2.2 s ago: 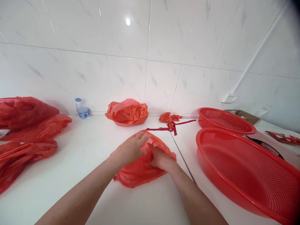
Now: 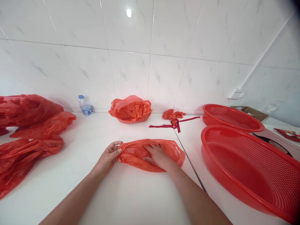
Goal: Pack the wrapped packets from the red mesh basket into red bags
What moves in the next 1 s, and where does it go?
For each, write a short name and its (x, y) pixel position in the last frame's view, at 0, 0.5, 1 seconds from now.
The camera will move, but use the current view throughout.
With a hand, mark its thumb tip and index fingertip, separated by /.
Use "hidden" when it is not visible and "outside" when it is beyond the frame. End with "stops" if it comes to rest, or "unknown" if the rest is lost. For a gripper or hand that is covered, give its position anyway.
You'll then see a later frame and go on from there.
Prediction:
left hand: (122, 149)/(123, 143) (125, 151)/(127, 147) (126, 149)/(129, 146)
right hand: (143, 158)/(143, 145) (148, 144)/(150, 132) (150, 143)/(148, 136)

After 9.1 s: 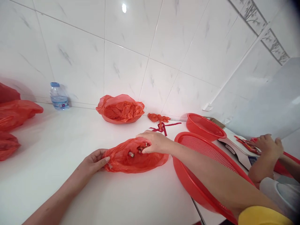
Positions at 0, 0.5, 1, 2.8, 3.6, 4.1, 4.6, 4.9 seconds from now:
red plastic bag: (134, 157) (134, 156) (136, 155) (134, 156) (140, 152) (138, 141) (128, 143) (135, 146)
handful of red wrapped packets: hidden hidden (190, 139) hidden (146, 158) hidden hidden hidden
left hand: (113, 157)/(115, 155) (114, 158)/(113, 152) (113, 156)/(114, 151) (112, 157)/(113, 155) (116, 145)/(106, 134) (99, 96)/(94, 85) (112, 154)/(106, 135) (128, 135)/(128, 132)

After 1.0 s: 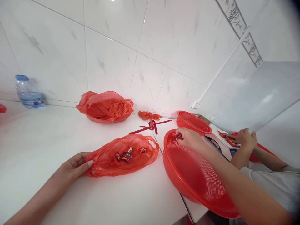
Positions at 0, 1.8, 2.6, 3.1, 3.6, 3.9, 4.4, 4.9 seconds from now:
red plastic bag: (123, 156) (121, 157) (126, 153) (121, 142) (113, 144) (122, 146) stops
handful of red wrapped packets: (179, 136) hidden (133, 159) hidden hidden hidden hidden hidden
left hand: (96, 160)/(98, 154) (94, 161)/(97, 158) (98, 147)/(87, 135) (67, 91)/(63, 77) (94, 158)/(88, 136) (114, 135)/(114, 132) (109, 141)/(107, 139) (100, 135)/(113, 133)

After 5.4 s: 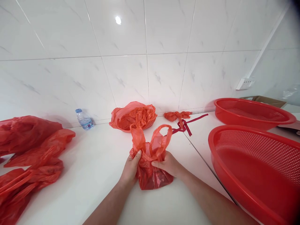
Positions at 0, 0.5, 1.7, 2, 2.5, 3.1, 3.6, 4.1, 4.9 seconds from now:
red plastic bag: (152, 166) (153, 167) (157, 175) (155, 177) (158, 179) (157, 179) (156, 180) (161, 184) (172, 178)
left hand: (143, 151)/(145, 147) (141, 152)/(144, 149) (142, 152)/(147, 153) (144, 153)/(146, 161) (159, 166)/(145, 144) (147, 153)/(148, 156) (146, 154)/(150, 153) (153, 170)/(163, 170) (164, 189)/(174, 192)

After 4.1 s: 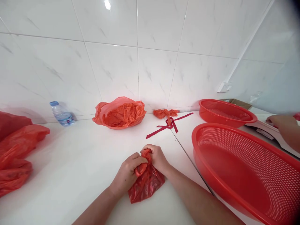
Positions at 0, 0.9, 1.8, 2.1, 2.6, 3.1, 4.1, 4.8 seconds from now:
red plastic bag: (146, 179) (157, 173) (123, 183) (29, 201) outside outside stops
red plastic bag: hidden hidden hidden hidden hidden hidden (123, 114) (129, 116)
left hand: (139, 166)/(149, 166) (149, 184)/(158, 186) (124, 192)/(125, 183) (31, 219)/(35, 200) outside (99, 171)/(104, 158) (131, 116)/(129, 114) (130, 119)/(124, 118)
right hand: (145, 155)/(142, 155) (160, 139)/(157, 138) (155, 143)/(154, 142) (155, 144)/(153, 143) (154, 146)/(153, 145) (149, 150)/(147, 148) (145, 152)/(143, 146) (136, 143)/(136, 128)

